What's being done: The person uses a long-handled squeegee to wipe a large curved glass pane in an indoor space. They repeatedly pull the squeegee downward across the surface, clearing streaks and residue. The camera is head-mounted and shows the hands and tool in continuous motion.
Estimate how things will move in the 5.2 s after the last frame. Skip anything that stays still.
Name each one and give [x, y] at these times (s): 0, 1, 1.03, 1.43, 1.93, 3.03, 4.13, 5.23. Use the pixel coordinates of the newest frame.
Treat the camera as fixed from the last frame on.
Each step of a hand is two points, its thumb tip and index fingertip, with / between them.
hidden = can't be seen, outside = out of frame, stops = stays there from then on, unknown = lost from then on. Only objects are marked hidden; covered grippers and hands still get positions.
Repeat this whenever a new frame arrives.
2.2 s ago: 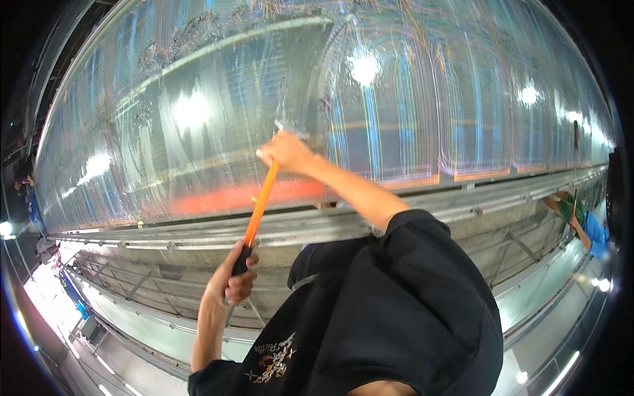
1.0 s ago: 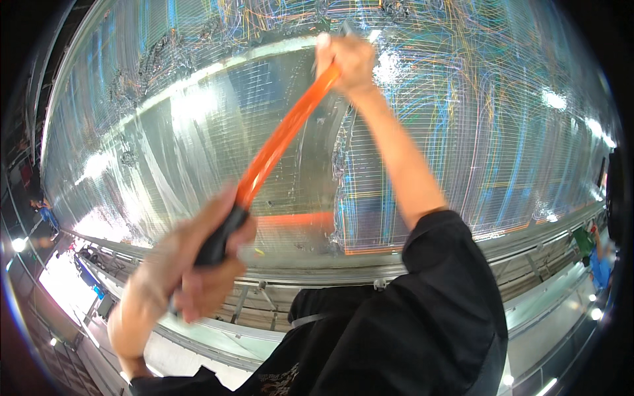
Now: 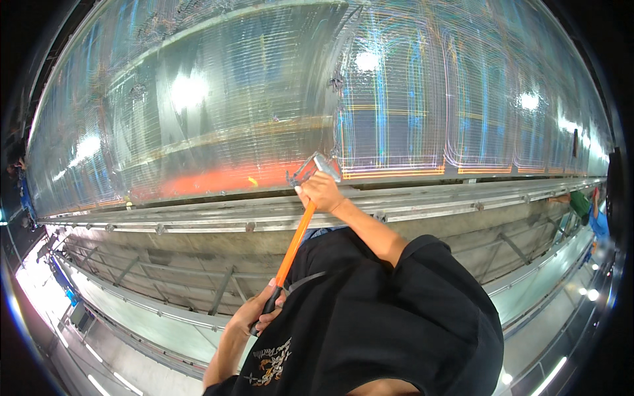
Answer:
orange-handled scraper squeegee: [295, 242] [271, 150] [263, 190] [304, 249] [290, 108] [275, 256] [309, 71] [291, 177]
left hand: [269, 279]/[275, 305] [244, 194]/[255, 225] [241, 226]/[252, 255] [281, 286]/[292, 302] [253, 129]/[253, 174] [257, 293]/[264, 315] [281, 89]/[287, 121] [265, 207]/[257, 252]
right hand: [295, 189]/[306, 194] [269, 109]/[284, 115] [264, 135]/[279, 140] [300, 201]/[313, 204] [294, 68]/[308, 80] [269, 213]/[278, 213] [306, 40]/[321, 47] [300, 131]/[312, 142]

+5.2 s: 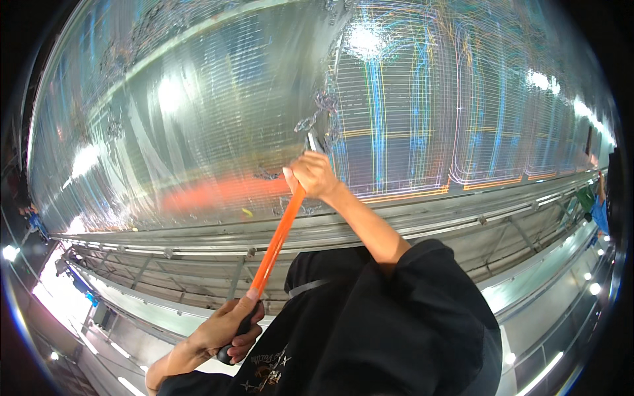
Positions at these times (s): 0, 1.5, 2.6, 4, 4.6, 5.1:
orange-handled scraper squeegee: [277, 238] [315, 279] [289, 62] [281, 161] [283, 158] [329, 281]
left hand: [253, 288]/[254, 324] [298, 316]/[303, 335] [250, 102]/[264, 140] [240, 220]/[242, 286] [261, 215]/[278, 251] [317, 318]/[321, 336]
right hand: [285, 168]/[300, 178] [314, 218]/[326, 224] [286, 14]/[309, 24] [285, 91]/[299, 106] [271, 96]/[292, 99] [322, 226]/[335, 229]

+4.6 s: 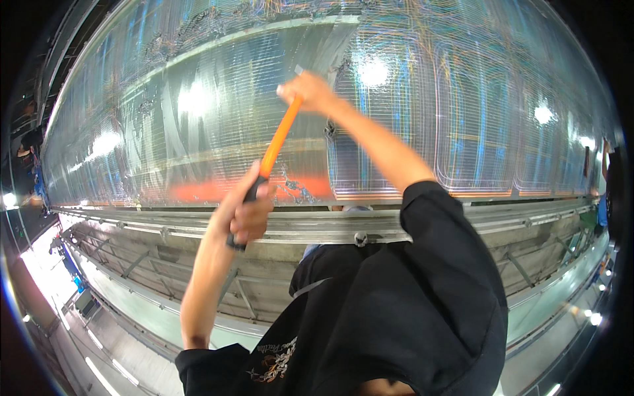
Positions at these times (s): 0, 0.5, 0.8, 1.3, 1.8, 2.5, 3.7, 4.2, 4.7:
orange-handled scraper squeegee: [280, 136] [308, 271] [296, 254] [276, 133] [307, 67] [313, 268] [296, 116] [312, 270] [288, 218]
left hand: [253, 165]/[259, 194] [290, 303]/[291, 325] [277, 286]/[278, 315] [242, 146]/[230, 183] [278, 82]/[279, 110] [295, 301]/[296, 324] [266, 148]/[271, 177] [294, 303]/[293, 325] [266, 251]/[259, 287]
right hand: [280, 94]/[296, 100] [310, 219]/[321, 225] [301, 198]/[312, 206] [294, 90]/[304, 103] [306, 36]/[318, 44] [312, 218]/[323, 223] [296, 79]/[312, 87] [311, 222]/[322, 226] [296, 167]/[308, 176]

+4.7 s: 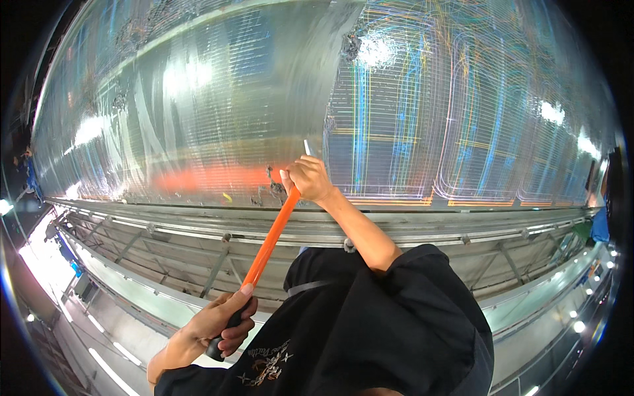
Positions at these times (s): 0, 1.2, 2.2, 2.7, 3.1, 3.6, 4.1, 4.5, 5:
orange-handled scraper squeegee: [271, 238] [277, 258] [269, 142] [305, 56] [279, 264] [291, 263] [270, 144] [310, 38] [287, 263]
left hand: [247, 283]/[243, 318] [258, 296]/[262, 319] [219, 192]/[204, 244] [269, 83]/[265, 124] [261, 298]/[261, 320] [275, 305]/[272, 329] [225, 185]/[211, 241] [273, 59]/[270, 92] [270, 298]/[273, 318]
right hand: [281, 170]/[295, 180] [275, 207]/[289, 208] [282, 84]/[301, 94] [304, 13]/[326, 24] [282, 215]/[296, 216] [294, 204]/[308, 208] [292, 79]/[308, 95] outside/[340, 5] [287, 214]/[303, 214]

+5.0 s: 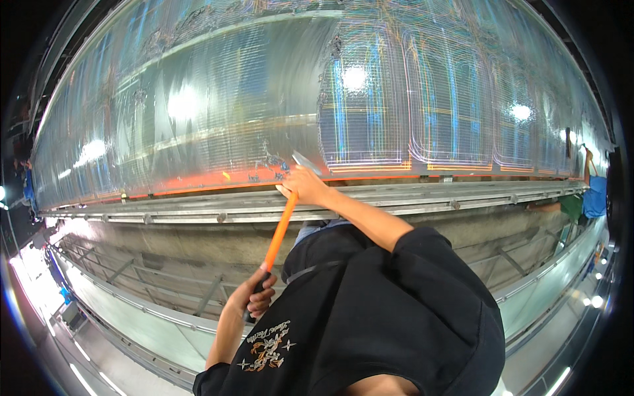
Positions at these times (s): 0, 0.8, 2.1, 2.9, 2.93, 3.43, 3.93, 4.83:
orange-handled scraper squeegee: [280, 230] [272, 166] [306, 240] [281, 75] [285, 60] [271, 120] [271, 242] [278, 155]
left hand: [262, 259]/[264, 284] [249, 181]/[239, 212] [286, 271]/[285, 297] [255, 72]/[243, 86] [257, 60]/[246, 71] [246, 139]/[248, 156] [248, 290]/[269, 307] [252, 201]/[261, 222]
right hand: [280, 188]/[294, 190] [280, 133]/[293, 141] [306, 201]/[319, 204] [295, 55]/[309, 64] [297, 44]/[311, 54] [270, 90]/[287, 94] [268, 209]/[283, 205] [278, 111]/[293, 115]

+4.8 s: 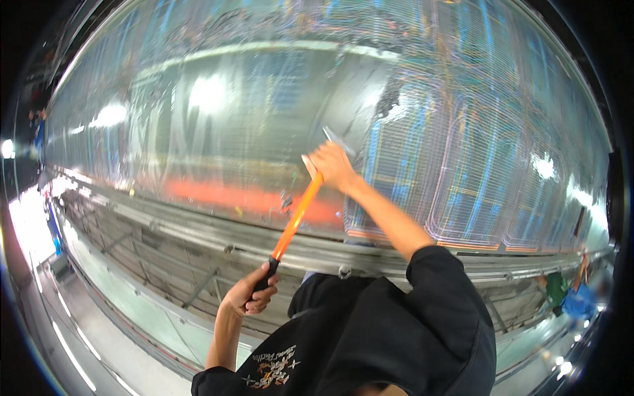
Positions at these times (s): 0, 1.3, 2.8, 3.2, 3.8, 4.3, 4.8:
orange-handled scraper squeegee: [296, 216] [281, 202] [293, 266] [293, 294] [291, 284] [294, 280] [292, 241]
left hand: [263, 262]/[269, 284] [259, 255]/[267, 275] [266, 308]/[285, 319] [271, 330]/[278, 338] [257, 315]/[264, 330] [264, 304]/[272, 320] [241, 283]/[234, 313]
right hand: [306, 158]/[320, 167] [277, 156]/[292, 159] [297, 221]/[311, 220] [304, 264]/[315, 251] [304, 249]/[318, 248] [307, 241]/[322, 245] [305, 195]/[323, 200]

